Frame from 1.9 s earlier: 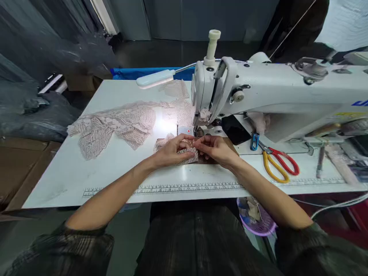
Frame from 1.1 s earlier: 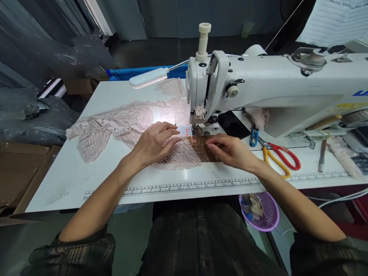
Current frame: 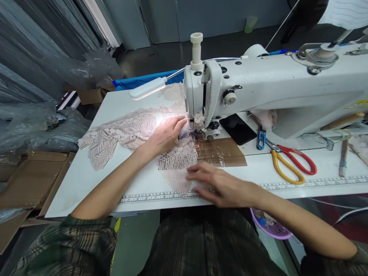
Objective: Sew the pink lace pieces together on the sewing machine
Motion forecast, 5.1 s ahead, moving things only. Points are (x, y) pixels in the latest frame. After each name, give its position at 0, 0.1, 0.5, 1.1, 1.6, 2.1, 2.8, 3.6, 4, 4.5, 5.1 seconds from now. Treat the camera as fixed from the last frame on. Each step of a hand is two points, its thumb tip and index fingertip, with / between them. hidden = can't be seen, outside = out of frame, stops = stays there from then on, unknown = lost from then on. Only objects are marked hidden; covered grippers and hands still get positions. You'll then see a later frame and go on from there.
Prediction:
left hand: (176, 132)/(185, 126) (176, 141)/(181, 138) (175, 181)/(175, 184) (176, 179)/(177, 177) (165, 161)/(166, 163) (179, 178)/(182, 179) (179, 180)/(182, 181) (179, 180)/(182, 178) (180, 182)/(184, 179) (171, 139)/(166, 145) (170, 142)/(168, 142)
right hand: (195, 190)/(186, 180) (202, 166)/(195, 160) (197, 149)/(189, 143) (200, 152)/(191, 146) (200, 153)/(191, 149) (200, 154)/(190, 148) (199, 154)/(190, 151) (201, 159)/(190, 154) (201, 163)/(189, 159) stops

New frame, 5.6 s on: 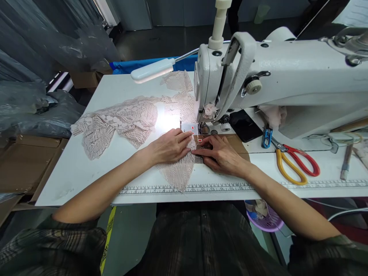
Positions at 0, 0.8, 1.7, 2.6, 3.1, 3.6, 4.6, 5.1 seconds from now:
pink lace piece: (178, 163) (184, 158) (184, 158) (185, 157) (184, 157) (184, 158) (187, 149) (186, 145)
left hand: (191, 151)/(193, 145) (196, 145)/(198, 134) (196, 145)/(199, 134) (196, 144)/(199, 134) (196, 145)/(199, 134) (196, 148)/(197, 147) (197, 150)/(197, 137) (197, 144)/(197, 132)
right hand: (204, 157)/(192, 155) (207, 147)/(199, 142) (206, 152)/(196, 145) (208, 152)/(197, 147) (207, 153)/(196, 145) (207, 153)/(197, 145) (206, 147)/(199, 137) (206, 148)/(199, 139)

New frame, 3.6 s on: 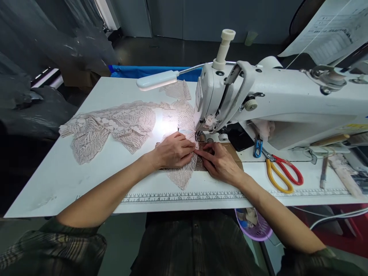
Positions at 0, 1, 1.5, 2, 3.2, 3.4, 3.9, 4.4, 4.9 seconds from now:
pink lace piece: (181, 165) (184, 156) (183, 151) (183, 147) (184, 141) (183, 141) (183, 141) (181, 136) (179, 135)
left hand: (194, 155)/(194, 154) (195, 157)/(194, 144) (195, 151)/(195, 139) (191, 134)/(190, 129) (192, 161)/(192, 163) (193, 164)/(194, 165) (193, 165)/(194, 166) (195, 163)/(194, 166) (195, 159)/(194, 159)
right hand: (204, 160)/(194, 152) (203, 154)/(196, 144) (203, 155)/(196, 146) (208, 155)/(199, 143) (209, 150)/(206, 147) (208, 152)/(200, 147) (207, 154)/(198, 148) (207, 158)/(196, 154) (204, 156)/(196, 147)

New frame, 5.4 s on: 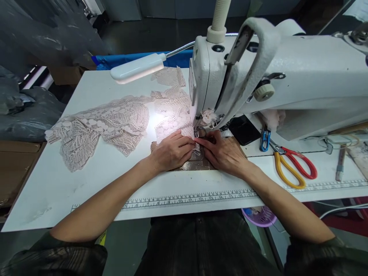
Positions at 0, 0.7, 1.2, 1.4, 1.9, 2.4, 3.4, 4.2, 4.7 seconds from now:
pink lace piece: (174, 129) (176, 125) (176, 126) (177, 127) (175, 127) (176, 128) (173, 124) (172, 121) (173, 119)
left hand: (193, 151)/(196, 150) (193, 147)/(191, 150) (193, 149)/(194, 152) (193, 150)/(196, 154) (194, 152)/(194, 152) (194, 153)/(192, 155) (193, 155)/(194, 149) (192, 153)/(194, 143) (192, 153)/(194, 140)
right hand: (204, 149)/(196, 139) (209, 150)/(198, 141) (208, 150)/(198, 141) (209, 150)/(198, 141) (208, 152)/(196, 143) (208, 154)/(195, 148) (203, 151)/(195, 142) (204, 151)/(197, 141) (212, 136)/(209, 141)

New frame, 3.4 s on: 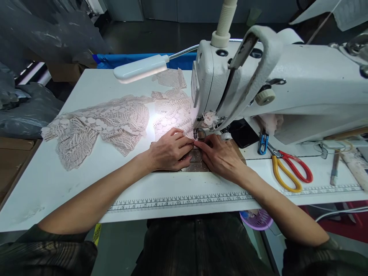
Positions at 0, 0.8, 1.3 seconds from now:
left hand: (192, 156)/(194, 150) (191, 155)/(193, 144) (192, 154)/(193, 141)
right hand: (202, 152)/(194, 143) (204, 152)/(196, 143) (212, 138)/(209, 142)

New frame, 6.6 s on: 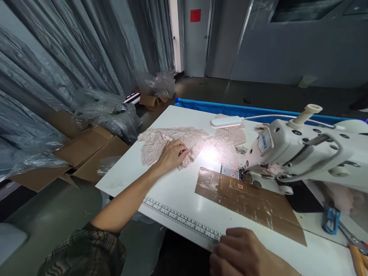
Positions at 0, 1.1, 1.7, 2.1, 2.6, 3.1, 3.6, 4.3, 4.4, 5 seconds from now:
pink lace piece: (170, 144) (206, 206) outside outside (240, 213) (241, 203) (246, 207) (221, 198) (220, 197) (222, 195)
left hand: (189, 152)/(187, 154) (219, 209)/(207, 199) outside outside (235, 192)/(232, 185) (235, 169)/(234, 169) (233, 207)/(237, 195) (227, 189)/(221, 168) (227, 189)/(221, 168) (229, 189)/(218, 166)

